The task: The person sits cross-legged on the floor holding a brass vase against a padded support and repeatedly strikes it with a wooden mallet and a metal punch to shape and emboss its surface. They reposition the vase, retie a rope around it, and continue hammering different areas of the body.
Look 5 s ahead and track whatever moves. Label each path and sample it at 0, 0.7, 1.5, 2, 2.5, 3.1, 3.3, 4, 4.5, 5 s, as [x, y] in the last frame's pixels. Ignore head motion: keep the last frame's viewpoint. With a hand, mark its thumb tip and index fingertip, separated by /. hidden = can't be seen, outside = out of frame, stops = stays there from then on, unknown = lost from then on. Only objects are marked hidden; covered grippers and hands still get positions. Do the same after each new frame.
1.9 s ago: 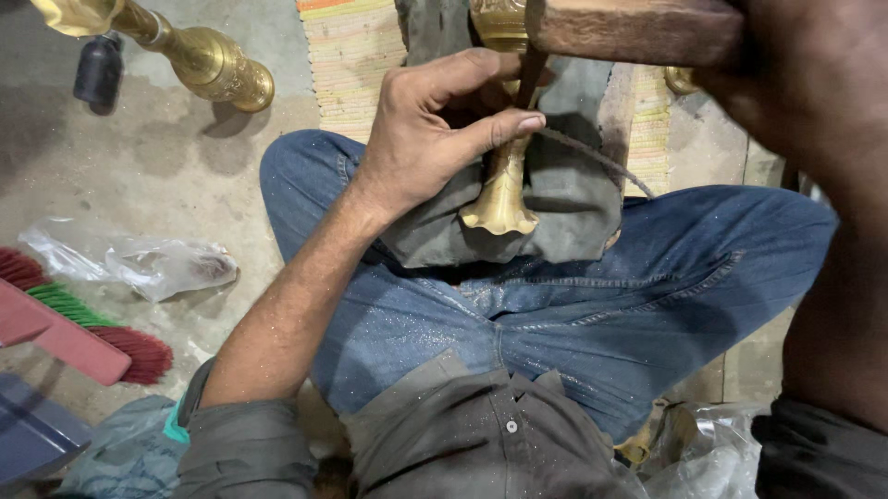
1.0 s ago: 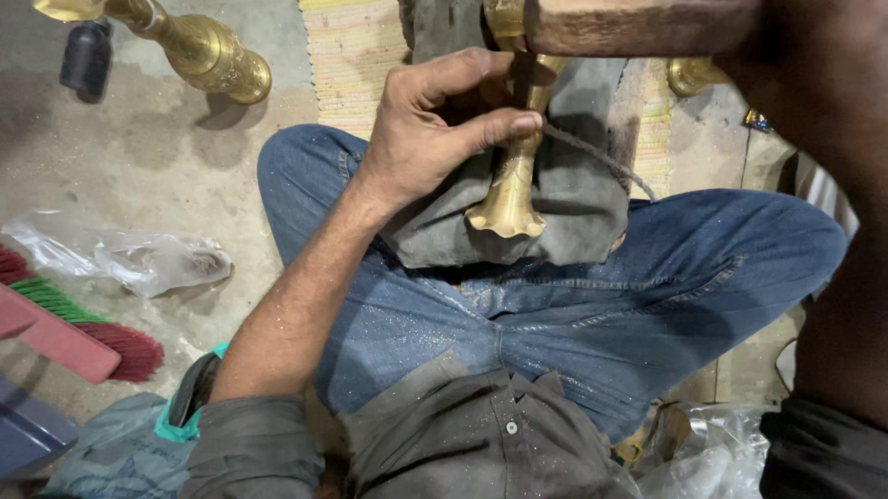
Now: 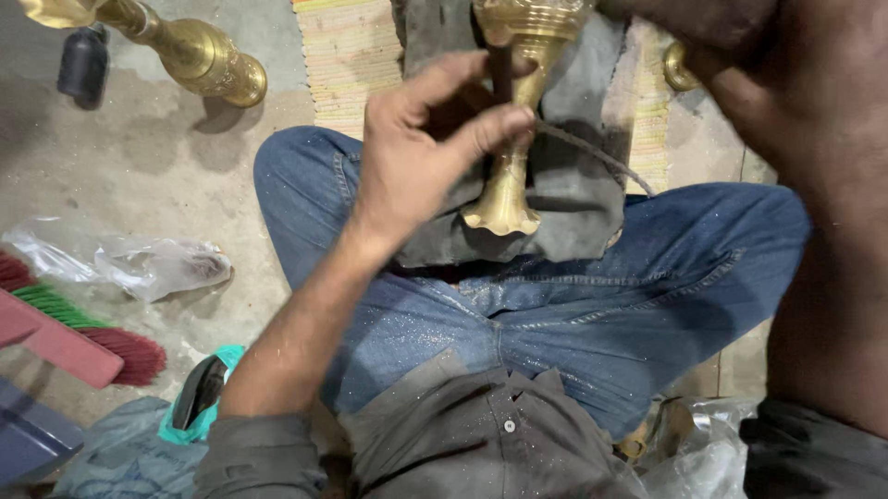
wooden mallet: [701, 17] [697, 44] [655, 47] [681, 42] [631, 65] [684, 30] [677, 28] [638, 50] [635, 34] [695, 22]
metal punch: [502, 80] [537, 112] [535, 113] [529, 112] [530, 116] [524, 111] stops
left hand: [522, 134]/[516, 81] [536, 152]/[530, 102] [537, 152]/[526, 107] [532, 155]/[521, 106] [529, 154]/[516, 107] [525, 155]/[524, 107] [523, 160]/[523, 109] [523, 160]/[532, 114] [518, 158]/[528, 117] [515, 161]/[530, 118]
right hand: [675, 69]/[700, 33] [650, 79]/[679, 46] [650, 97]/[682, 65] [645, 91]/[676, 48] [639, 95]/[662, 56] [639, 78]/[682, 57] [639, 78]/[674, 41] [661, 70]/[679, 55] [656, 69]/[682, 43] [648, 76]/[674, 73]

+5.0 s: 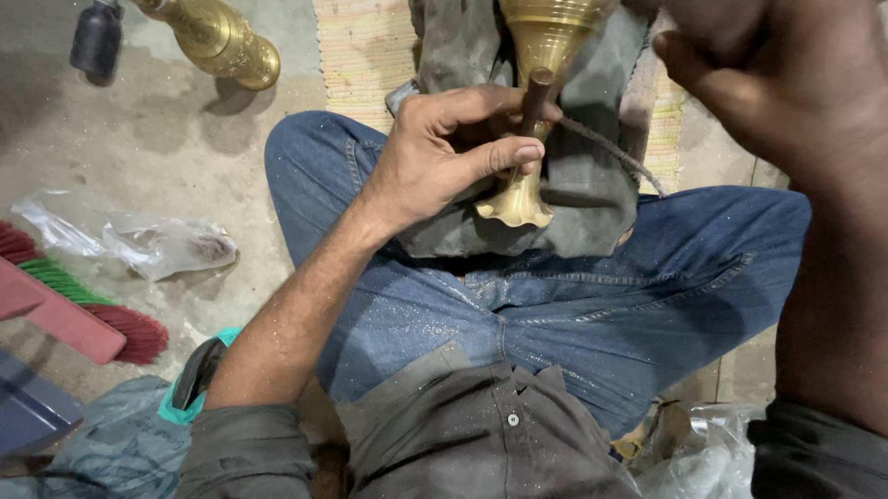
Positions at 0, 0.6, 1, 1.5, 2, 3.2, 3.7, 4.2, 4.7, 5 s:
wooden mallet: [715, 21] [535, 255] [522, 221] [672, 109] [654, 57] [680, 48] [646, 64] [674, 38] [649, 61] [680, 22]
metal punch: [533, 108] [403, 110] [463, 95] [541, 107] stops
left hand: [527, 154]/[544, 112] [423, 122]/[415, 86] [481, 122]/[478, 74] [545, 146]/[539, 87] [542, 142]/[538, 87] [538, 143]/[529, 96] [536, 146]/[527, 97] [535, 146]/[531, 95] [537, 147]/[528, 93] [536, 150]/[539, 101]
right hand: [664, 75]/[691, 72] [556, 258]/[548, 213] [533, 242]/[543, 199] [638, 145]/[692, 97] [633, 83]/[675, 35] [641, 96]/[669, 50] [647, 94]/[675, 50] [641, 93]/[660, 42] [656, 89]/[674, 34] [664, 91]/[683, 42]

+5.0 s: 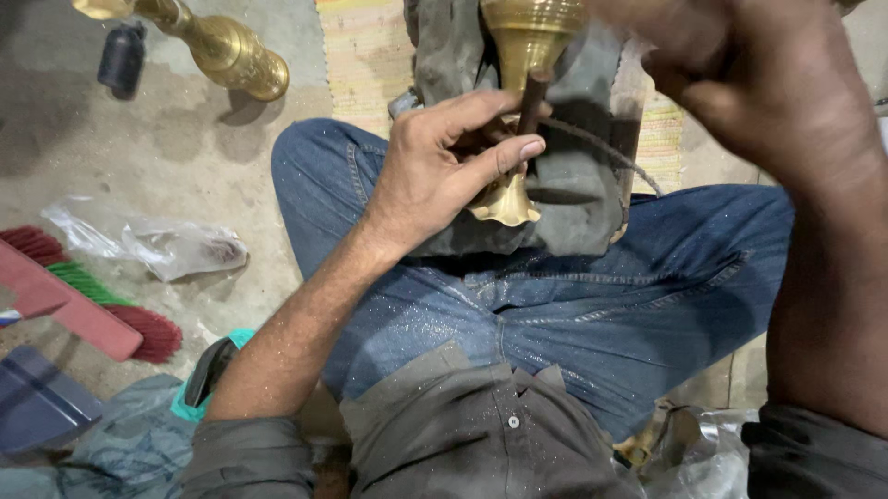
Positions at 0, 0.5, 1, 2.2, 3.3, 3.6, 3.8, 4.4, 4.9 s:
wooden mallet: [673, 25] [646, 39] [654, 44] outside [652, 77] [669, 55] [690, 18] [662, 23] [669, 19]
metal punch: [531, 108] [531, 107] [537, 109] [530, 106] [556, 83] [548, 69] stops
left hand: [531, 152]/[534, 105] [535, 152]/[539, 107] [536, 153]/[536, 107] [532, 149]/[540, 108] [552, 119]/[550, 61] [548, 115]/[543, 51] [544, 111]/[540, 51] stops
right hand: [660, 93]/[677, 45] [662, 72]/[677, 28] [660, 70]/[685, 28] [663, 58]/[686, 14] [630, 104]/[668, 75] [652, 82]/[689, 50] [687, 53]/[718, 10] [682, 60]/[703, 21] [697, 47]/[724, 19]

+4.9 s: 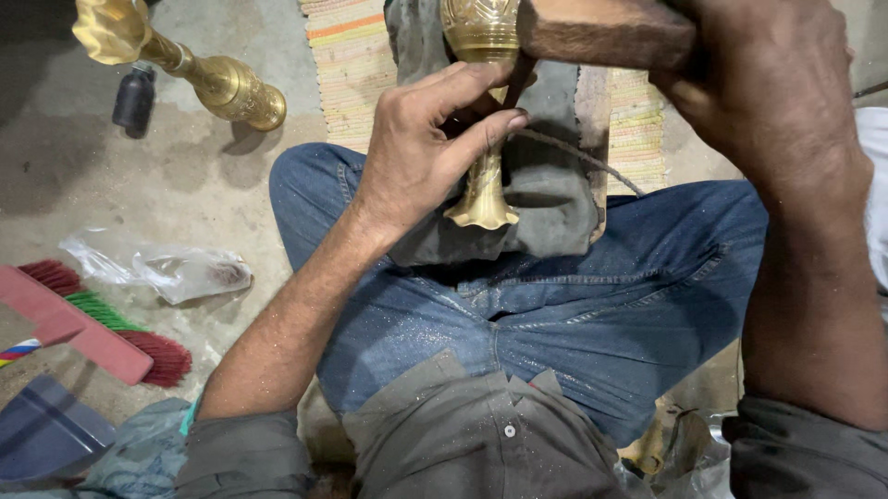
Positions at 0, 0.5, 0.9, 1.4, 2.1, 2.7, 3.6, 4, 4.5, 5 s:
wooden mallet: [635, 33] [668, 17] [655, 14] [701, 2] [640, 21] outside hidden hidden hidden [616, 4]
left hand: [519, 123]/[510, 70] [518, 125]/[515, 69] [518, 126]/[510, 76] [522, 128]/[516, 75] [519, 128]/[514, 80] [522, 130]/[515, 81] [518, 129]/[514, 92] [515, 131]/[512, 91] [514, 132]/[508, 82] [507, 131]/[498, 89]
right hand: [665, 58]/[685, 31] [662, 70]/[680, 23] [674, 50]/[687, 9] [676, 44]/[692, 9] [675, 51]/[680, 8] [674, 27]/outside outside outside outside [655, 1]/outside

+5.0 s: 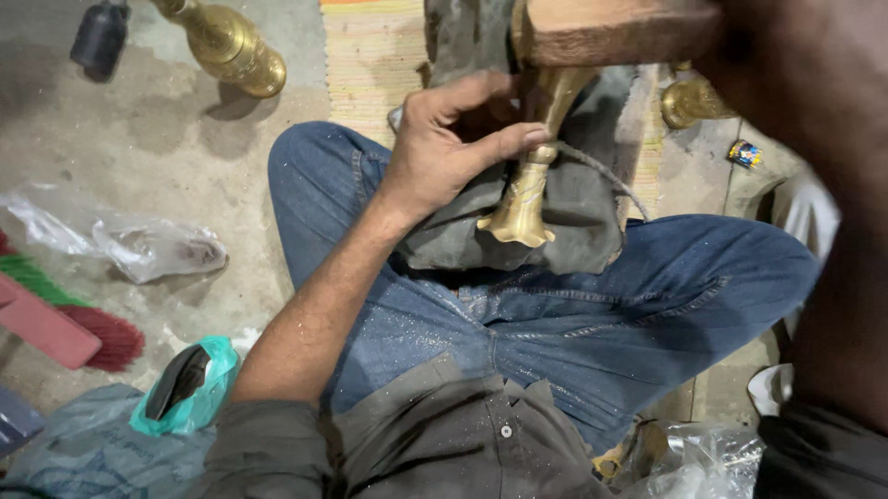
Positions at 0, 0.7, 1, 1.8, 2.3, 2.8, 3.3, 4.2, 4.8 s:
wooden mallet: [652, 28] [674, 219] [542, 387] [542, 387] [542, 387] [542, 387] [542, 387] [599, 265] [681, 112]
metal punch: [530, 94] [418, 152] [451, 136] [403, 167] [423, 278] [401, 212] [405, 146] [466, 33] [511, 40]
gray rope: [586, 157] [586, 157] [586, 157] [504, 199] [506, 245] [503, 209] [550, 213] stops
left hand: [532, 138]/[527, 94] [428, 170]/[430, 144] [468, 149]/[468, 107] [436, 176]/[422, 168] [452, 282]/[444, 266] [416, 215]/[411, 199] [414, 164]/[414, 133] [490, 51]/[478, 8] [547, 65]/[540, 12]
right hand: [690, 33]/[705, 15] [613, 240]/[635, 221] [569, 330]/[570, 289] [537, 209]/[547, 185] [550, 230]/[558, 222] [547, 231]/[558, 221] [532, 297]/[553, 252] [576, 293]/[584, 246] [637, 167]/[690, 134]

